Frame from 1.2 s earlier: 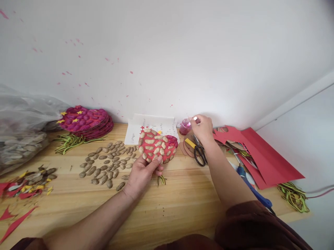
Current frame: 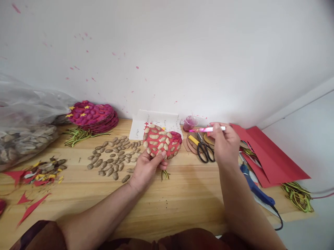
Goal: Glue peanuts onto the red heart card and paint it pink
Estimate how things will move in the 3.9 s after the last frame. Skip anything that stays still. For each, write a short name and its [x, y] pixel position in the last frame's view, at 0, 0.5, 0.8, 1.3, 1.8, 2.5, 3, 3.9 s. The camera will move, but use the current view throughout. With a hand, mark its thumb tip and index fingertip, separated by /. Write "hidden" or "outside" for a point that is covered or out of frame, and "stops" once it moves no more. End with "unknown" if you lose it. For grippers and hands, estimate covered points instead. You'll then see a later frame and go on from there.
white paintbrush with pink tip: [208, 129] [194, 150] [191, 150] [194, 149] [192, 150] [196, 150] [194, 152] [198, 151]
right hand: [215, 123]/[210, 125] [196, 151]/[194, 148] [193, 152]/[192, 149] [196, 150]/[195, 148] [194, 152]/[193, 150] [197, 152]/[197, 149] [196, 153]/[195, 150] [199, 152]/[198, 150]

